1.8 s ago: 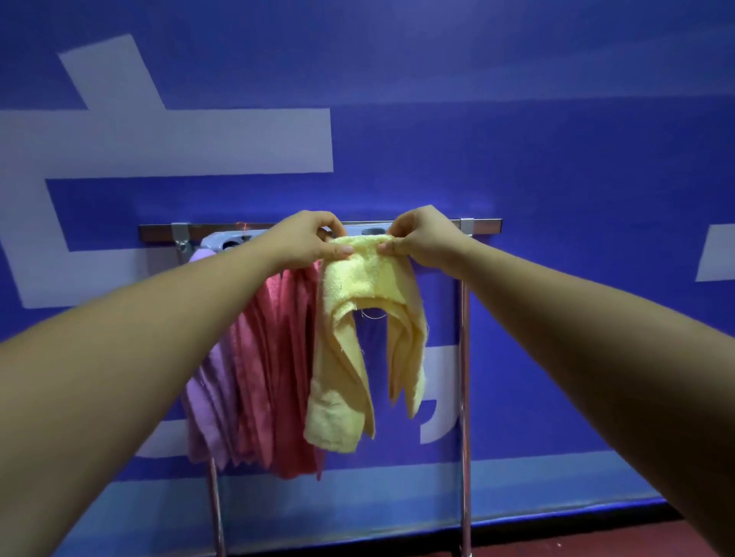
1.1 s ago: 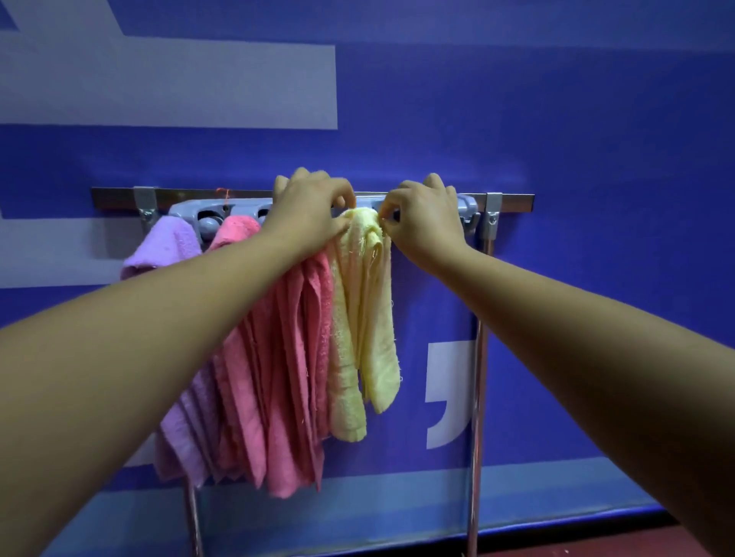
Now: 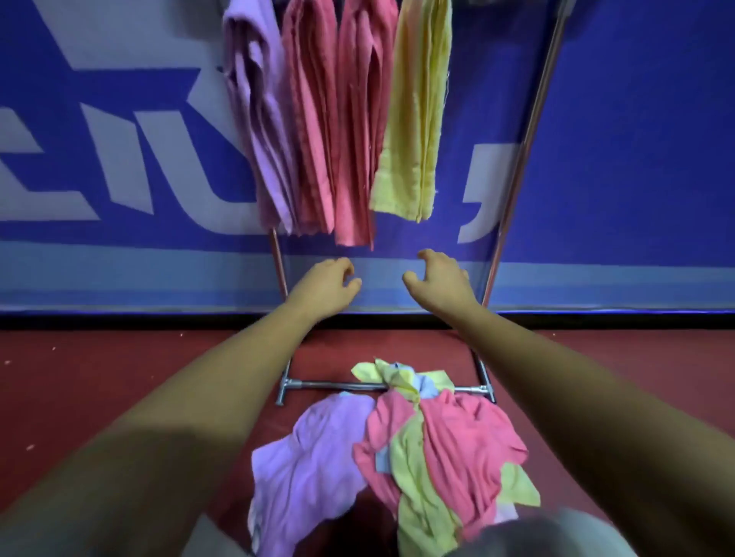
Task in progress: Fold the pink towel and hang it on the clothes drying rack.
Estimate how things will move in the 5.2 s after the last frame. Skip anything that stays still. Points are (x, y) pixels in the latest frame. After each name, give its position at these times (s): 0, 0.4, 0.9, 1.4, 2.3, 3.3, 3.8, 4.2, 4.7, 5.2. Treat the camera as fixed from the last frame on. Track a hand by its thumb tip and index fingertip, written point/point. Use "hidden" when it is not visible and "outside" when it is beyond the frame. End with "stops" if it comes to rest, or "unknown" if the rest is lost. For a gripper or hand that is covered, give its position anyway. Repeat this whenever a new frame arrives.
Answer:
pink towel: (381, 436) (381, 436) (381, 436) (390, 425) (364, 345) (332, 410) (338, 385) (335, 386) (333, 405) (328, 405)
left hand: (356, 281)/(349, 278) (342, 372)/(335, 373) (374, 404)/(371, 409) (391, 420)/(380, 424) (350, 267)/(352, 276) (308, 306)/(309, 318) (261, 306)/(265, 312) (246, 320)/(252, 309) (331, 356)/(321, 338) (309, 341)/(312, 342)
right hand: (409, 274)/(421, 258) (396, 362)/(402, 351) (406, 410)/(410, 402) (399, 408)/(397, 411) (388, 263)/(390, 284) (358, 407)/(367, 407) (388, 312)/(387, 318) (392, 325)/(393, 331) (346, 349)/(335, 327) (364, 362)/(375, 366)

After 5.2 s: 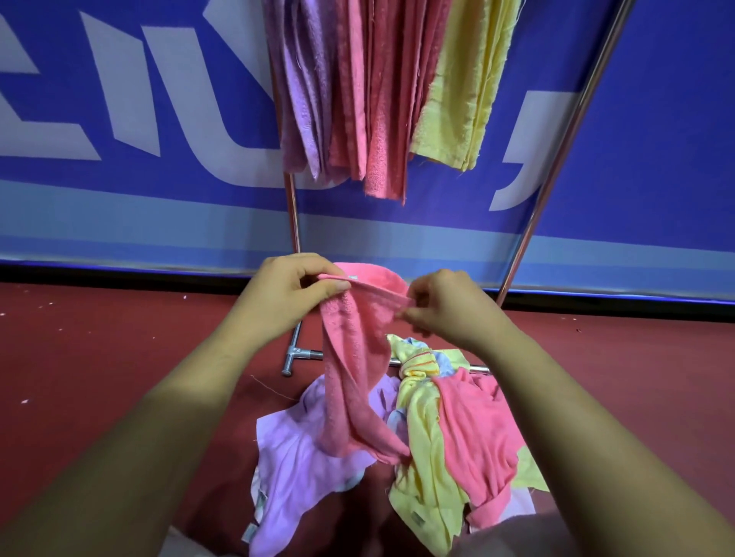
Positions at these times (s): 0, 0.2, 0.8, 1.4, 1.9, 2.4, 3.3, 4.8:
pink towel: (357, 362) (357, 355) (375, 351) (440, 18) (439, 236) (508, 267) (491, 260) (487, 258)
left hand: (344, 285)/(347, 286) (336, 279)/(338, 279) (313, 262)/(322, 248) outside outside outside outside outside
right hand: (402, 316)/(415, 320) (405, 317)/(423, 322) (428, 276)/(427, 269) outside outside outside outside outside

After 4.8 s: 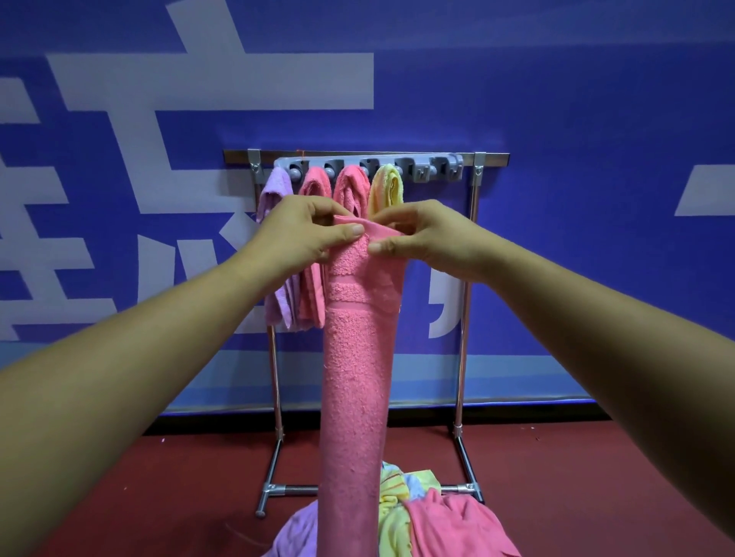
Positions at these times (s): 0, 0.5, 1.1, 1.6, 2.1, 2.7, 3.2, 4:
pink towel: (356, 385) (371, 378) (336, 326) (370, 290) (411, 278) (455, 195) (427, 193) (420, 229)
left hand: (361, 229)/(360, 226) (370, 302)/(372, 288) (323, 323)/(333, 322) (368, 255)/(383, 255) (398, 245)/(409, 248) (428, 179)/(431, 177) (420, 169)/(413, 172) (413, 172)/(417, 170)
right hand: (370, 245)/(364, 235) (377, 205)/(384, 210) (476, 251)/(484, 251) (412, 325)/(411, 332) (406, 239)/(412, 246) (466, 174)/(462, 178) (446, 165)/(454, 167) (448, 183)/(438, 193)

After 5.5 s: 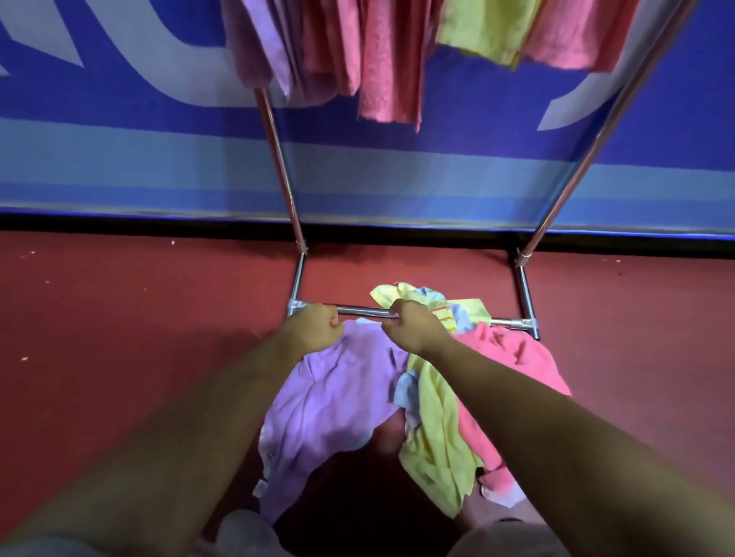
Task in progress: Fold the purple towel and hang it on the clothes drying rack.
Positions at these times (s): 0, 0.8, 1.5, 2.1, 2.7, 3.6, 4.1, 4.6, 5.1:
purple towel: (331, 402) (346, 387) (347, 296) (291, 556) (307, 419) (284, 461) (330, 507) (231, 497) (308, 485)
left hand: (338, 327)/(331, 334) (350, 353)/(347, 358) (325, 232)/(320, 244) (300, 277)/(298, 297) (302, 245)/(333, 240) (293, 240)/(304, 252) (365, 311)/(366, 301) (293, 252)/(307, 258) (322, 281)/(336, 278)
right hand: (387, 323)/(396, 331) (385, 353)/(382, 357) (391, 240)/(391, 247) (397, 290)/(410, 303) (360, 307)/(371, 321) (346, 361)/(352, 352) (360, 287)/(363, 302) (358, 312)/(358, 294) (357, 305)/(356, 301)

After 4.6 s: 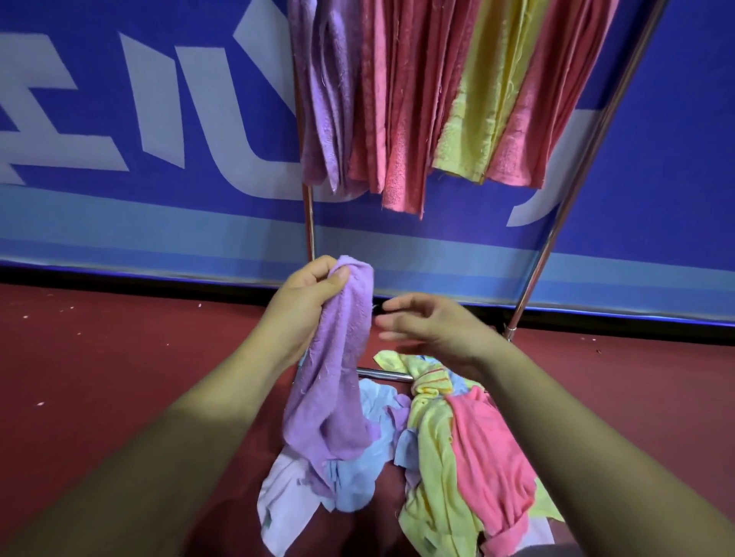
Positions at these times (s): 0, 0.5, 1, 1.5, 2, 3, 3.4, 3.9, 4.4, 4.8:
purple towel: (332, 368) (368, 380) (371, 376) (369, 370) (376, 380) (380, 362) (392, 322) (517, 233) (542, 254) (585, 272)
left hand: (349, 272)/(356, 278) (363, 295)/(370, 296) (349, 279)/(343, 290) (332, 282)/(328, 286) (386, 338)/(372, 314) (342, 284)/(338, 282) (359, 195)/(358, 193) outside outside outside
right hand: (383, 321)/(382, 313) (385, 312)/(383, 311) (413, 358)/(426, 354) (424, 310)/(427, 312) (400, 306)/(393, 287) (433, 296)/(437, 296) (491, 186)/(495, 187) outside outside outside

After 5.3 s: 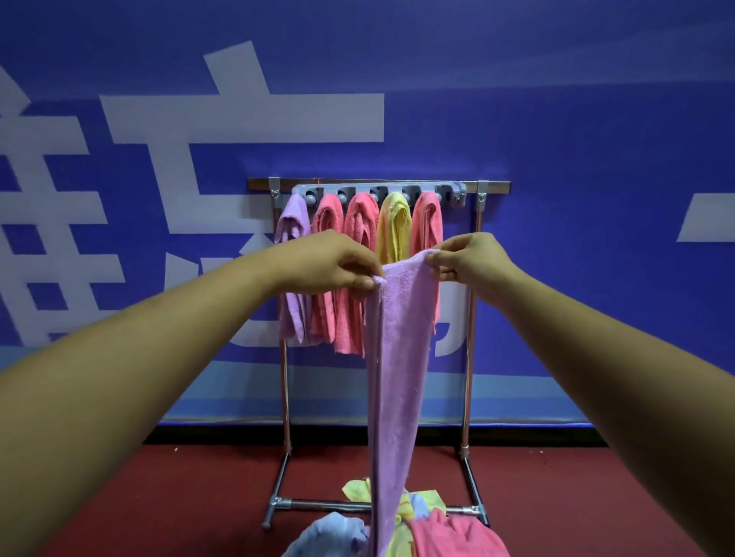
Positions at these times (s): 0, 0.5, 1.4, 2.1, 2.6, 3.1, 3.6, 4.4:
purple towel: (399, 385) (379, 401) (367, 401) (370, 397) (361, 390) (354, 383) (366, 403) (347, 360)
left hand: (376, 285)/(383, 286) (398, 260)/(394, 263) (362, 269)/(348, 281) (362, 251)/(360, 250) (358, 243)/(361, 237) (360, 246)/(363, 234) (367, 302)/(368, 288) (351, 332)/(353, 325)
right hand: (427, 259)/(429, 260) (404, 256)/(407, 249) (389, 266)/(391, 269) (388, 261)/(388, 259) (386, 247)/(394, 251) (378, 254)/(382, 252) (381, 233)/(379, 239) (455, 303)/(459, 304)

